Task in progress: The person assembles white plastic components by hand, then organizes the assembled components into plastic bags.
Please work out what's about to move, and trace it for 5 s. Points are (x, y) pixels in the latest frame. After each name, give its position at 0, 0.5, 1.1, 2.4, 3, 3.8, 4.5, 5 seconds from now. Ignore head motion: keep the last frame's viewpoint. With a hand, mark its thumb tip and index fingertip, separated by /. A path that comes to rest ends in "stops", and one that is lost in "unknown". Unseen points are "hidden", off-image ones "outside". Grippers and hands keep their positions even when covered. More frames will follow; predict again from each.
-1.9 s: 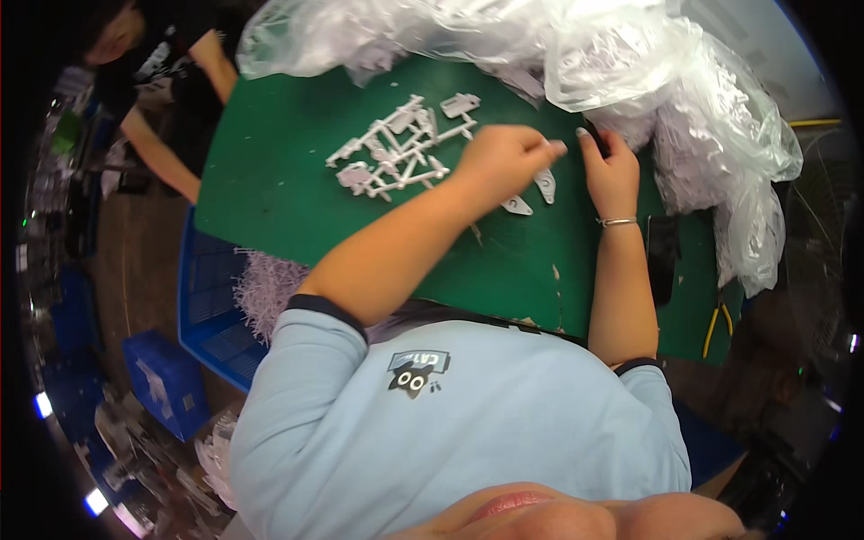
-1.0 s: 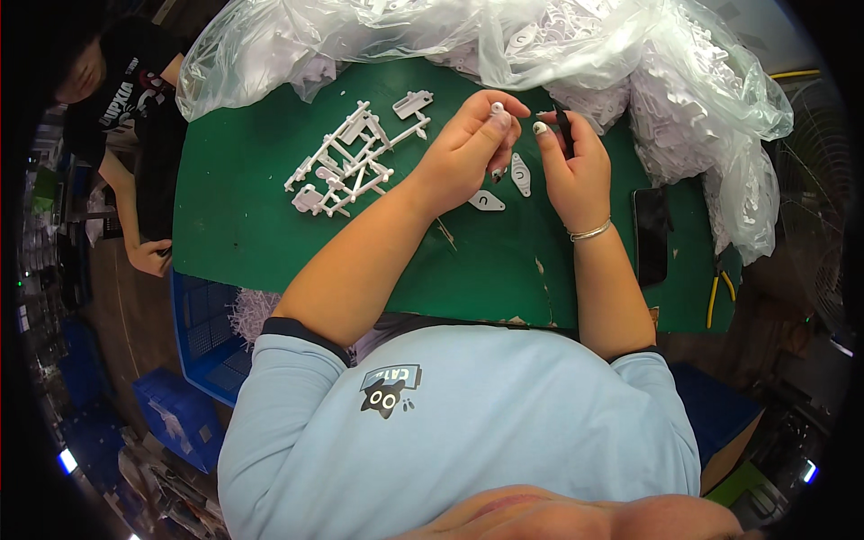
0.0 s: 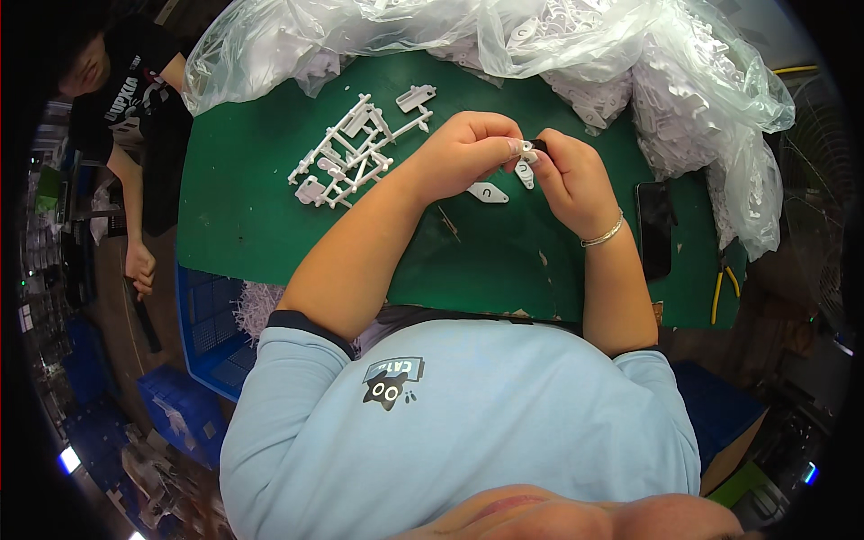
small dark-handled cutter: (540, 146) (537, 154) (556, 127) (528, 143) (529, 142) (552, 131) (562, 130) (558, 126)
white oval plastic plate: (522, 148) (520, 155) (466, 110) (468, 115) (472, 119) hidden hidden hidden
white oval plastic plate: (499, 158) (499, 158) (499, 158) (511, 132) (518, 134) (488, 117) hidden hidden
white oval plastic plate: (524, 171) (524, 171) (524, 171) (524, 171) (524, 171) (524, 171) (513, 153) (501, 120)
left hand: (515, 148)/(515, 162) (519, 156)/(513, 171) (471, 113)/(483, 110) (500, 108)/(490, 101) (499, 111)/(504, 104) (469, 92)/(487, 77) (530, 166)/(496, 135) (507, 129)/(503, 122)
right hand: (525, 155)/(543, 160) (522, 162)/(546, 171) (545, 128)/(566, 149) (505, 150)/(532, 156) (511, 147)/(535, 160) (532, 133)/(559, 149) (542, 129)/(565, 146) (535, 131)/(564, 145)

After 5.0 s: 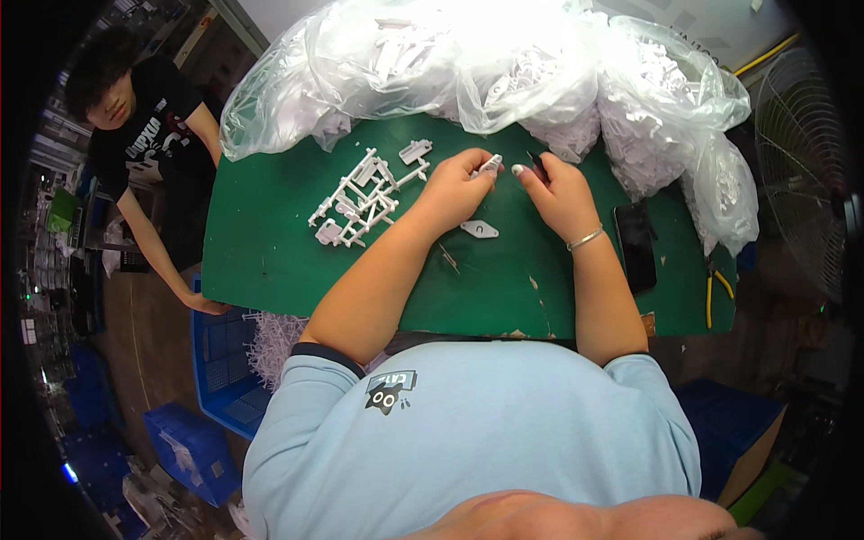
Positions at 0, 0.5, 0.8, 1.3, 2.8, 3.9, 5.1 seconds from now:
small dark-handled cutter: (537, 166) (525, 185) (518, 195) (522, 195) (548, 164) (539, 173) (531, 178)
white oval plastic plate: (487, 166) (497, 193) (494, 201) (494, 194) hidden hidden hidden
white oval plastic plate: (479, 229) (479, 229) (479, 229) (479, 229) (498, 193) (499, 181) (509, 173)
left hand: (494, 173)/(491, 168) (495, 193)/(500, 208) (490, 202)/(496, 215) (489, 194)/(500, 206) (495, 209)/(491, 195) (490, 189)/(500, 180) (486, 175)/(508, 164)
right hand: (518, 173)/(544, 182) (511, 194)/(527, 192) (506, 203)/(526, 205) (508, 202)/(529, 204) (525, 169)/(549, 179) (520, 183)/(535, 189) (516, 186)/(534, 195)

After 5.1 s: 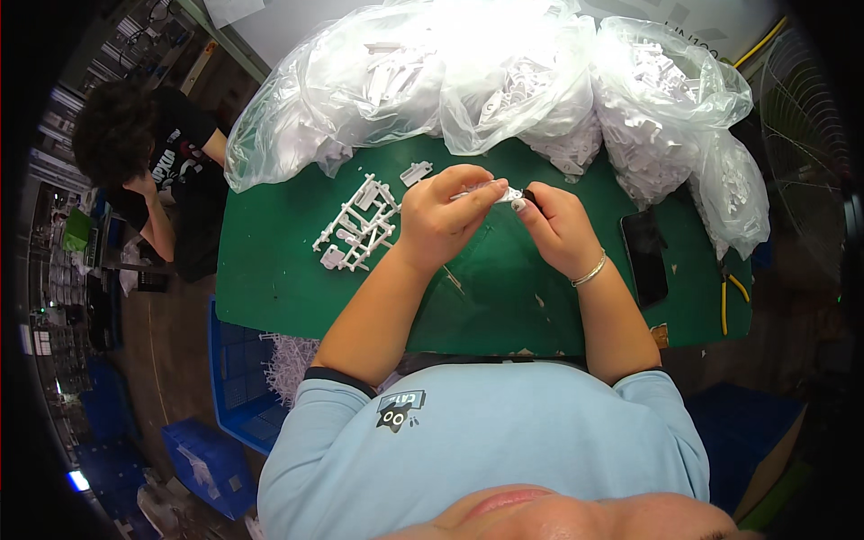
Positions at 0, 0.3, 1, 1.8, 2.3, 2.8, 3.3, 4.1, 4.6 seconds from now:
small dark-handled cutter: (529, 197) (528, 200) (519, 202) (511, 204) (508, 205) (511, 206) (513, 207) (504, 199) (504, 199)
white oval plastic plate: (505, 194) (507, 199) (503, 179) (490, 181) (511, 88) hidden hidden hidden hidden
clear plastic bag of white parts: (527, 94) (527, 94) (527, 94) (527, 94) (527, 94) (547, 88) (541, 92) (532, 84) (551, 69)
left hand: (484, 197)/(504, 185) (484, 199)/(502, 189) (496, 189)/(500, 177) (487, 190)/(483, 183) (505, 104)/(498, 82) (543, 54)/(524, 28) (538, 166)/(526, 155) (485, 94)/(460, 101) outside
right hand: (514, 206)/(534, 214) (515, 208)/(533, 218) (524, 199)/(532, 207) (493, 214)/(523, 213) (493, 214)/(520, 216) unknown

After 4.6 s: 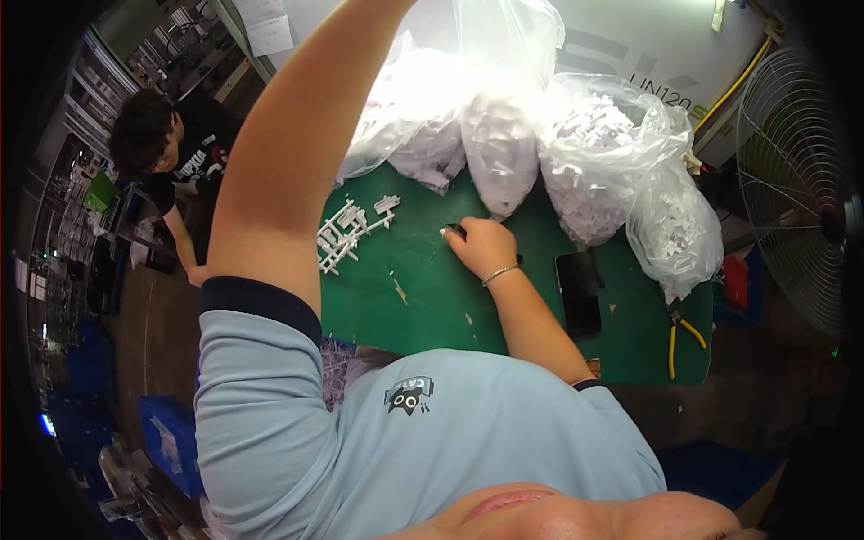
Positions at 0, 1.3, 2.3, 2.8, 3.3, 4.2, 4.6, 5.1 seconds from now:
small dark-handled cutter: (458, 231) (465, 225) (476, 232) (474, 226) (472, 219) hidden hidden hidden
clear plastic bag of white parts: (504, 121) (483, 141) stops
white plastic sprue: hidden (329, 206) (470, 246) (472, 240) (475, 270) (472, 275) (471, 278) (464, 279)
white rectangular plastic part: hidden hidden (428, 228) (438, 200) (451, 219) stops
left hand: outside (314, 225)/(311, 218) (430, 197)/(446, 196) (433, 208)/(442, 214) (440, 223)/(447, 238) stops
right hand: (447, 233)/(465, 236) (455, 226)/(477, 232) (470, 240)/(465, 241) (478, 227)/(471, 226) (445, 248)/(462, 228) stops

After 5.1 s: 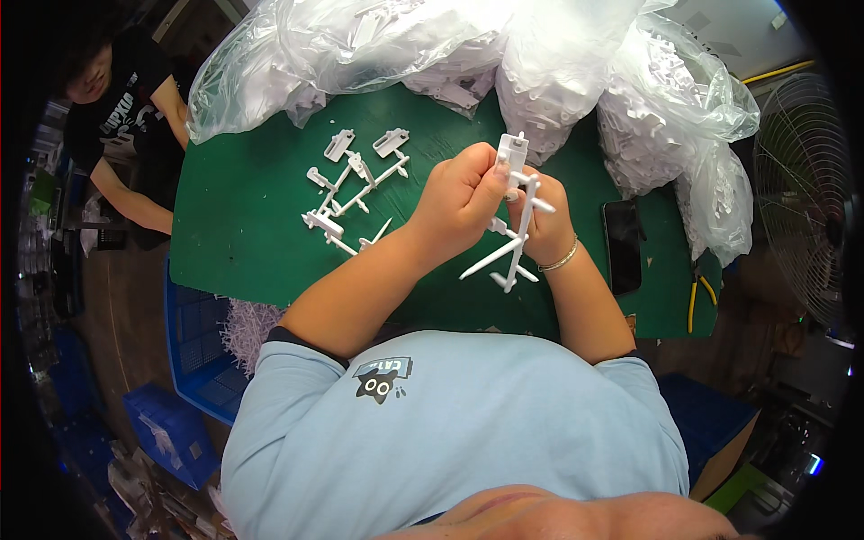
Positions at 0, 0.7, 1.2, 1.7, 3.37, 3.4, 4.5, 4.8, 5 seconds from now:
small dark-handled cutter: hidden (498, 195) hidden hidden hidden hidden (564, 201) (564, 219) (626, 231)
white plastic sprue: (521, 235) (505, 190) (508, 192) (504, 193) (527, 261) stops
white rectangular plastic part: (512, 158) (479, 130) (482, 132) (480, 133) (570, 158) (583, 153) hidden hidden hidden
left hand: (502, 167)/(501, 181) (476, 136)/(477, 155) (478, 140)/(479, 158) (477, 140)/(477, 159) (564, 172)/(539, 175) (579, 166)/(551, 165) (324, 177)/(312, 167) (336, 161)/(332, 157) (304, 156)/(306, 154)
right hand: (498, 188)/(499, 186) (476, 204)/(487, 196) (474, 200)/(487, 196) (471, 196)/(490, 201) (560, 230)/(559, 222) (592, 223)/(591, 216) (547, 198)/(559, 198) (546, 219)/(558, 215) (615, 227)/(627, 228)

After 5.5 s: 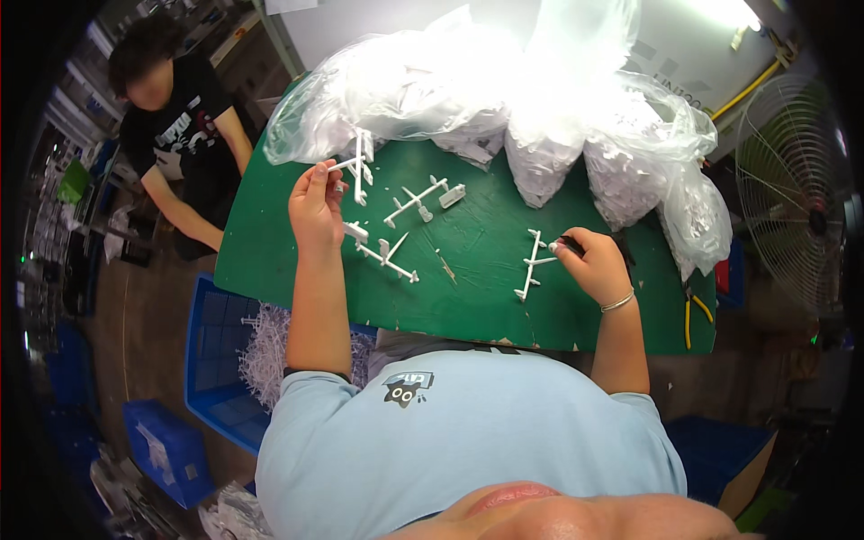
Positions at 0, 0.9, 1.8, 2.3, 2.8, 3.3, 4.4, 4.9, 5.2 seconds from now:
small dark-handled cutter: (571, 244) hidden hidden hidden hidden hidden (513, 223) hidden hidden
white plastic sprue: (359, 165) (544, 184) (531, 197) (547, 203) (551, 212) (551, 210) (506, 168) (505, 173) (502, 174)
left hand: (319, 167)/(330, 162) (494, 176)/(507, 186) (494, 183)/(507, 206) (512, 195)/(530, 214) (515, 201)/(527, 226) (516, 204)/(531, 225) (477, 166)/(487, 194) stops
right hand: (559, 247)/(566, 241) (533, 202)/(529, 205) (528, 212)/(523, 214) (523, 207)/(524, 216) (526, 212)/(534, 218) (524, 212)/(531, 222) (500, 231)/(513, 230) (478, 244)/(500, 234) (475, 239)/(499, 234)

